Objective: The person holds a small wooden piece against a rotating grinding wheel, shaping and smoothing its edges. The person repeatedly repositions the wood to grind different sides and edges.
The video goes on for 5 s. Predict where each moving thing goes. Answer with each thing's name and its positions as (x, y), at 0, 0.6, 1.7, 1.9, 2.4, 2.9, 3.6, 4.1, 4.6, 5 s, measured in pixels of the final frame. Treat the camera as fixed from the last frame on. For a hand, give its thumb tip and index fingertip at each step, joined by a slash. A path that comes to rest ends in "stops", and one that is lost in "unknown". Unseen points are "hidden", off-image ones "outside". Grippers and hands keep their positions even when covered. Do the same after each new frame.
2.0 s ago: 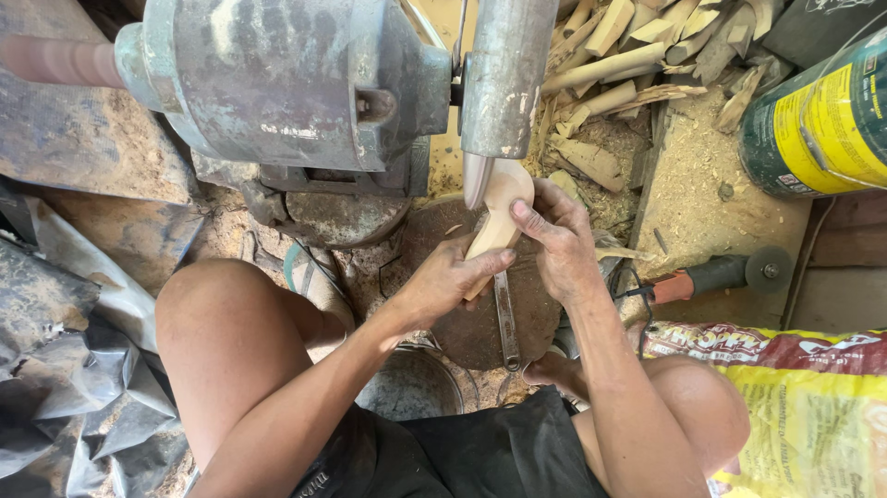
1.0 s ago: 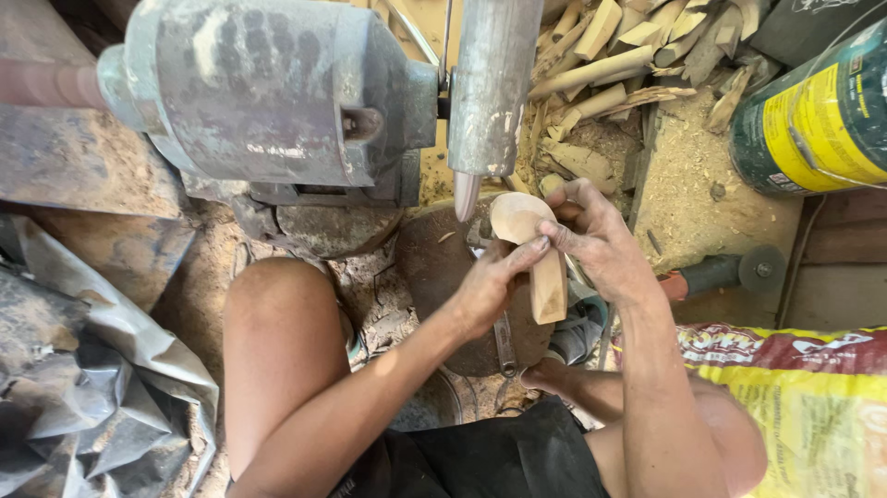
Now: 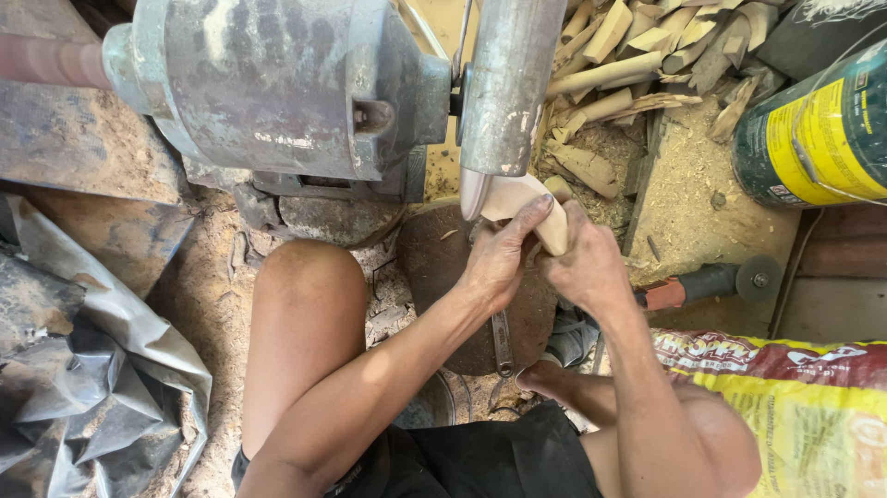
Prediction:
curved pale wooden handle piece: (527, 203) (531, 188) (529, 213) (525, 221) (528, 212) (536, 197) (534, 186) (537, 190) (527, 209) (535, 222)
left hand: (545, 208)/(548, 198) (539, 193)/(543, 177) (539, 216)/(544, 211) (535, 217)/(541, 224) (535, 213)/(543, 214) (538, 205)/(528, 191) (535, 199)/(541, 186) (536, 202)/(531, 196) (524, 208)/(543, 210) (539, 226)/(550, 229)
right hand: (547, 258)/(557, 199) (571, 230)/(556, 174) (538, 268)/(557, 233) (522, 277)/(543, 258) (539, 271)/(560, 235) (569, 246)/(567, 190) (587, 218)/(571, 162) (578, 237)/(576, 197) (545, 261)/(559, 217) (519, 279)/(554, 246)

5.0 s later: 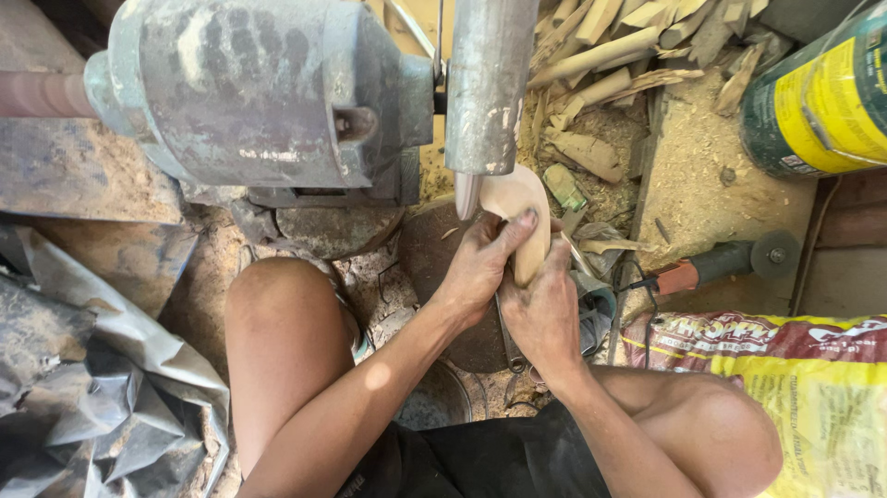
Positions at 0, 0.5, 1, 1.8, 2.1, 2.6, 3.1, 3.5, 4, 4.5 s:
curved pale wooden handle piece: (525, 212) (538, 260) (522, 189) (511, 168) (547, 200) (531, 232) (494, 215) (500, 202) (504, 204) (510, 209)
left hand: (528, 216)/(541, 218) (562, 285)/(554, 223) (561, 192)/(565, 174) (518, 168)/(538, 152) (572, 231)/(567, 194) (504, 276)/(479, 202) (466, 234)/(437, 192) (465, 229)/(443, 184) (492, 228)/(469, 190) (537, 236)/(540, 224)
right hand: (513, 270)/(546, 235) (533, 271)/(537, 239) (560, 176)/(558, 146) (548, 153)/(536, 113) (559, 253)/(567, 190) (508, 254)/(518, 219) (469, 238)/(488, 195) (469, 225)/(491, 182) (479, 222)/(494, 187) (501, 223)/(509, 181)

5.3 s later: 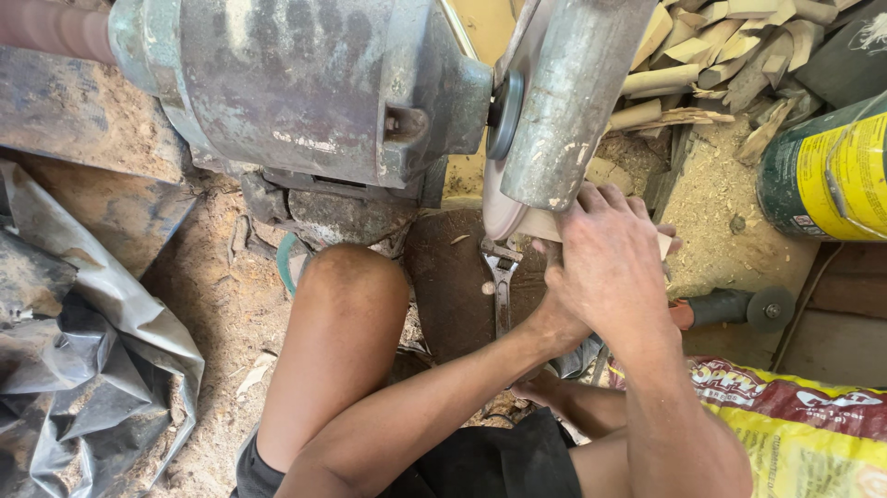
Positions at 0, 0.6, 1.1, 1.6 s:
left hand: (632, 291)/(631, 263) (595, 281)/(596, 265) (542, 261)/(520, 216) (529, 272)/(505, 227)
right hand: (548, 254)/(566, 214) (539, 247)/(552, 203) (515, 251)/(534, 193) (546, 248)/(552, 192)

